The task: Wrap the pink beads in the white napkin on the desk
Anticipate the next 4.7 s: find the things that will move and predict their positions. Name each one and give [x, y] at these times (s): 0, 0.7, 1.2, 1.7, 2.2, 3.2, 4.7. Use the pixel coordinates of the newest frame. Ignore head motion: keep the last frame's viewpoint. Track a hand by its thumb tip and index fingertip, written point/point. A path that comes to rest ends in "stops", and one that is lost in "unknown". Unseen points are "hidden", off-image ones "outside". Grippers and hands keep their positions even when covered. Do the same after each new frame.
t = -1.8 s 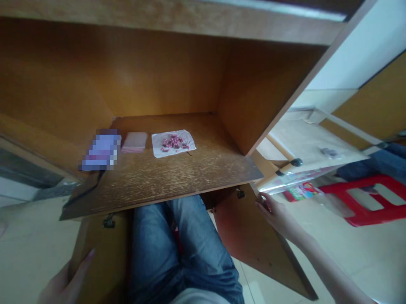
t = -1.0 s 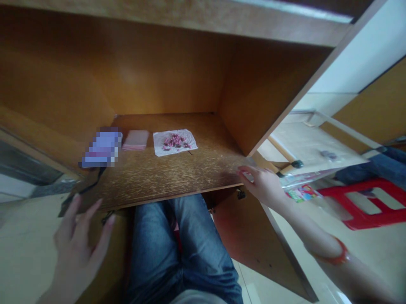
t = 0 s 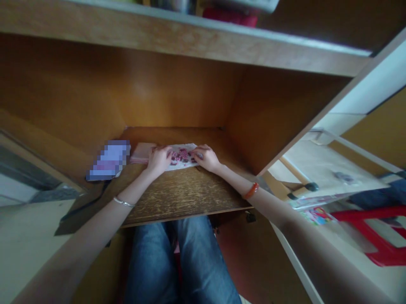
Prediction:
small clear plastic bag: hidden hidden [147, 149] [160, 139] [184, 150] [195, 145] [193, 150]
left hand: [172, 152]/[173, 150] [150, 152]/[140, 142] [148, 152]/[146, 139] [161, 145]/[151, 131] [178, 159]/[176, 153] [185, 159]/[193, 148] [186, 157]/[188, 153]
right hand: [193, 154]/[190, 154] [199, 146]/[196, 147] [197, 150]/[195, 150] [188, 154]/[187, 151] [186, 158]/[181, 155] [191, 160]/[188, 155] [189, 156]/[189, 157]

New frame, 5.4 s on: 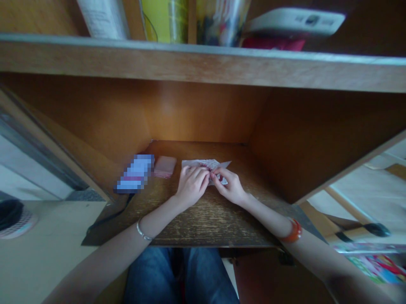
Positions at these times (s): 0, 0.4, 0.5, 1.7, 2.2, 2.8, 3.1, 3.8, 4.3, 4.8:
small clear plastic bag: [219, 169] [216, 170] [216, 170] [212, 168] [214, 169] [224, 164] [222, 164] [220, 166] [224, 162] [220, 164]
left hand: [207, 176]/[210, 176] [203, 172]/[204, 172] [203, 172]/[204, 171] [207, 175]/[210, 174] [206, 174]/[206, 172] [205, 180]/[205, 180] [207, 183]/[206, 181] [216, 154]/[217, 154] [199, 163]/[202, 163] [212, 154]/[213, 152]
right hand: [212, 177]/[211, 177] [213, 177]/[214, 180] [213, 177]/[214, 180] [209, 180]/[205, 163] [208, 179]/[209, 166] [217, 167]/[224, 157] [217, 167]/[223, 158] [214, 170]/[219, 159] [219, 164]/[225, 157] [217, 166]/[222, 158]

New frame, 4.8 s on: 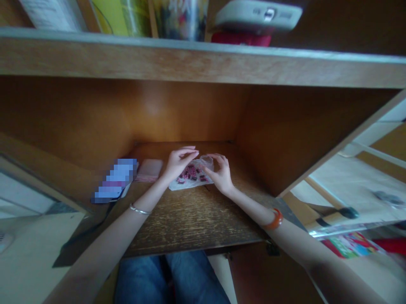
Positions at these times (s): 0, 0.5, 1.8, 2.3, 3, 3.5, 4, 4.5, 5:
small clear plastic bag: [206, 164] [215, 159] [214, 160] [210, 164] [212, 162] [211, 162] [209, 165] [208, 168] [211, 162]
pile of pink beads: [191, 174] [200, 173] [201, 173] [194, 173] [201, 175] stops
left hand: [197, 154]/[197, 152] [204, 174]/[207, 174] [205, 180]/[207, 180] [192, 159]/[193, 158] [204, 177]/[204, 177] [204, 178]/[205, 179] [200, 171]/[202, 171] [199, 164]/[200, 157] [201, 175]/[200, 175]
right hand: [202, 166]/[207, 157] [209, 160]/[214, 154] [209, 161]/[214, 154] [204, 166]/[207, 157] [207, 163]/[211, 156] [206, 164]/[210, 156] [204, 165]/[208, 157] [201, 169]/[202, 160] [207, 163]/[210, 155]

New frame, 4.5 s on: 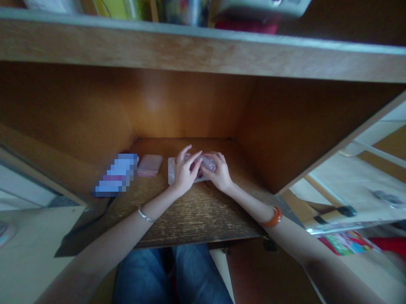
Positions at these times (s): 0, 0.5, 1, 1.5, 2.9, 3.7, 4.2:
left hand: [199, 160]/[200, 153] [201, 172]/[200, 171] [204, 176]/[204, 176] [201, 166]/[203, 164] [205, 163]/[201, 164] [192, 154]/[193, 162] [194, 155]/[192, 160]
right hand: [201, 165]/[202, 156] [207, 159]/[211, 152] [207, 159]/[211, 152] [206, 160]/[210, 152] [212, 158]/[216, 143] [209, 156]/[209, 157] [210, 157]/[211, 160]

